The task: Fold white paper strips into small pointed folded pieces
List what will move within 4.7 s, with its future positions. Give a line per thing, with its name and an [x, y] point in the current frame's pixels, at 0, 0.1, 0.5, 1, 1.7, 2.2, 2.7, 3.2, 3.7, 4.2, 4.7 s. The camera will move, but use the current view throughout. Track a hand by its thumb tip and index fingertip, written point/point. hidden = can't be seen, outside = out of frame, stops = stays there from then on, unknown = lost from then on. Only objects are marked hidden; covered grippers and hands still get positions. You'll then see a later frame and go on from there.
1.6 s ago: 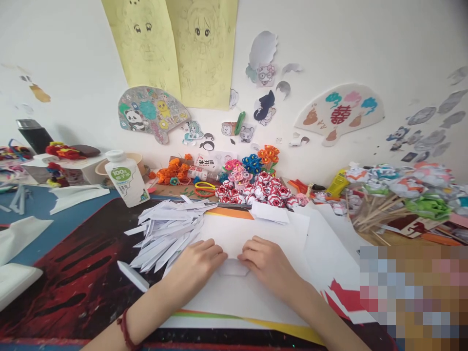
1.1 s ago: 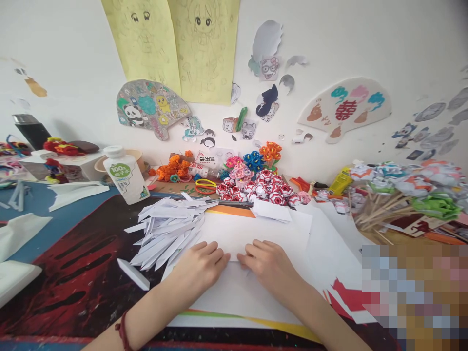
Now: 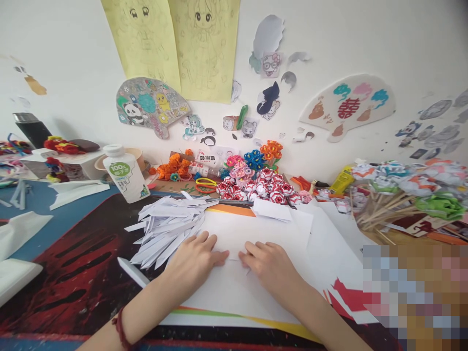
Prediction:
white folded paper strip: [233, 266] [233, 266] [234, 265] [234, 267] [234, 267] [238, 275] [240, 255] [248, 250] [235, 264] [235, 258] [233, 260]
left hand: [221, 257]/[225, 258] [221, 256]/[225, 259] [223, 260]/[235, 252] [213, 254]/[230, 252] [226, 259]/[226, 259] [237, 263]/[238, 274] [229, 247]/[232, 237] [239, 259]/[235, 269] [223, 264]/[223, 264] [222, 256]/[228, 255] [224, 253]/[223, 261]
right hand: [248, 260]/[245, 262] [248, 259]/[245, 262] [249, 258]/[246, 264] [253, 260]/[252, 267] [242, 262]/[244, 260] [243, 267]/[245, 274] [246, 250]/[248, 255] [242, 258]/[239, 260] [245, 269]/[250, 266] [246, 262]/[243, 255] [246, 253]/[238, 255]

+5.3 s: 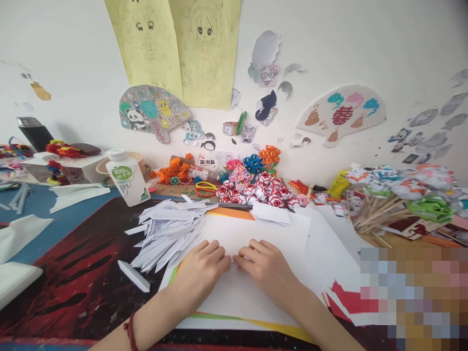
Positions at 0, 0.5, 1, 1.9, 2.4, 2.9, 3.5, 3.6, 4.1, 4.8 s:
left hand: [229, 262]/[226, 267] [226, 264]/[223, 270] [226, 268]/[222, 272] [220, 258]/[216, 264] [223, 263]/[219, 266] [224, 271]/[221, 274] [223, 258]/[222, 264] [229, 257]/[227, 259] [229, 261]/[229, 262] [222, 262]/[221, 268]
right hand: [241, 258]/[237, 260] [242, 258]/[243, 265] [242, 257]/[245, 266] [250, 261]/[243, 263] [250, 259]/[244, 264] [251, 260]/[245, 264] [252, 259]/[246, 263] [250, 259]/[244, 262] [242, 259]/[239, 263] [251, 256]/[250, 265]

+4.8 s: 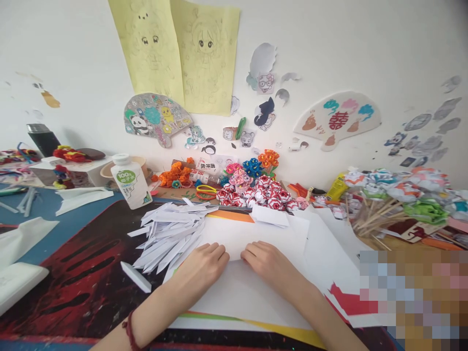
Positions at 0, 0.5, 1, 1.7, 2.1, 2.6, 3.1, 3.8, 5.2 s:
white folded paper strip: [235, 257] [235, 260] [235, 258] [235, 264] [236, 260] [237, 242] [240, 246] hidden hidden
white paper strip: hidden hidden hidden hidden hidden hidden hidden [265, 214] [244, 239]
left hand: [222, 264]/[221, 269] [225, 265]/[220, 271] [225, 259]/[222, 267] [229, 259]/[230, 277] [227, 254]/[227, 274] [223, 246]/[230, 246] [232, 249]/[238, 264] [190, 222]/[195, 206] [225, 261]/[238, 243]
right hand: [251, 258]/[249, 266] [254, 260]/[251, 270] [246, 257]/[248, 265] [245, 261]/[238, 273] [255, 257]/[240, 263] [255, 234]/[249, 236] [256, 235]/[255, 241] [275, 222]/[273, 215] [239, 243]/[235, 259]

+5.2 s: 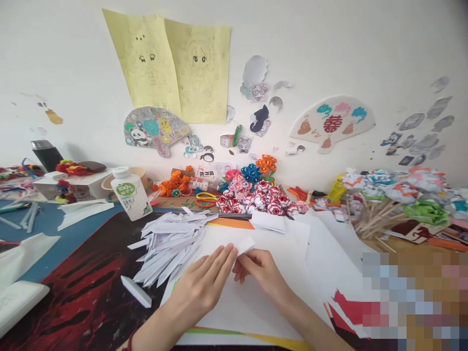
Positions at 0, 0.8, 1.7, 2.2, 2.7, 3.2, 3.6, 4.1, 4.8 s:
white paper strip: [242, 249] [225, 286] [222, 291] [226, 289] [225, 289] [225, 290] [224, 290] [231, 306] [231, 301]
left hand: [223, 272]/[236, 253] [225, 259]/[227, 253] [230, 260]/[228, 270] [230, 260]/[227, 268] [230, 261]/[225, 269] [231, 262]/[224, 270] [231, 262]/[225, 270] [231, 261]/[227, 282] [232, 262]/[226, 288]
right hand: [238, 252]/[235, 270] [231, 269]/[232, 290] [232, 267]/[232, 279] [235, 264]/[236, 270] [235, 263]/[234, 267] [236, 264]/[235, 271] [235, 262]/[235, 272] [233, 267]/[238, 279] [237, 262]/[238, 275]

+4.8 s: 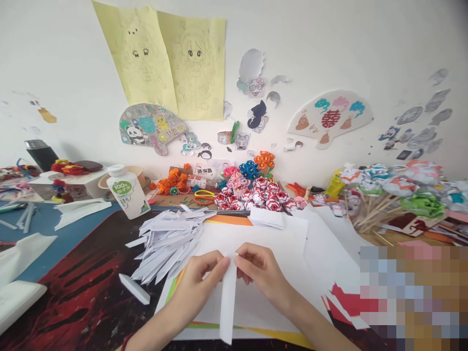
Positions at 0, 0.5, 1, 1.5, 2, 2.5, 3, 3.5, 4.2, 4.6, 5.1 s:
white paper strip: [228, 296] [228, 288] [228, 282] [235, 273] [243, 258] [241, 256] [234, 266] [258, 226] [241, 246] [240, 248] [235, 260]
left hand: [229, 258]/[223, 283] [229, 260]/[220, 285] [231, 262]/[221, 285] [233, 268]/[223, 288] [236, 269]/[229, 292] [234, 266]/[227, 293] [234, 253]/[234, 272] [231, 259]/[227, 273] [241, 260]/[238, 248] [238, 253]/[238, 240] [230, 246]/[223, 259]
right hand: [234, 257]/[235, 270] [237, 256]/[236, 266] [240, 251]/[240, 262] [247, 245]/[247, 255] [256, 235]/[255, 246] [249, 239]/[239, 236] [236, 250]/[235, 253] [251, 221]/[252, 229] [238, 236]/[237, 241] [243, 241]/[232, 237] [234, 249]/[232, 250]

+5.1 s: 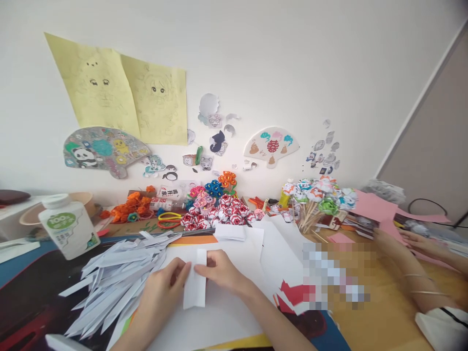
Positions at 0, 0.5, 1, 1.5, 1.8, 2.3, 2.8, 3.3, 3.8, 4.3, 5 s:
white paper strip: [195, 279] [196, 277] [201, 269] [201, 269] [202, 273] [203, 275] [204, 276] [205, 278] stops
left hand: [190, 265]/[184, 281] [184, 267]/[189, 256] [189, 257]/[192, 261] [194, 260]/[191, 266] [194, 260]/[190, 268] [191, 261]/[191, 268] [193, 266]/[189, 275] [191, 264]/[188, 270] [192, 262]/[191, 272] [191, 267]/[186, 281] [189, 265]/[188, 276]

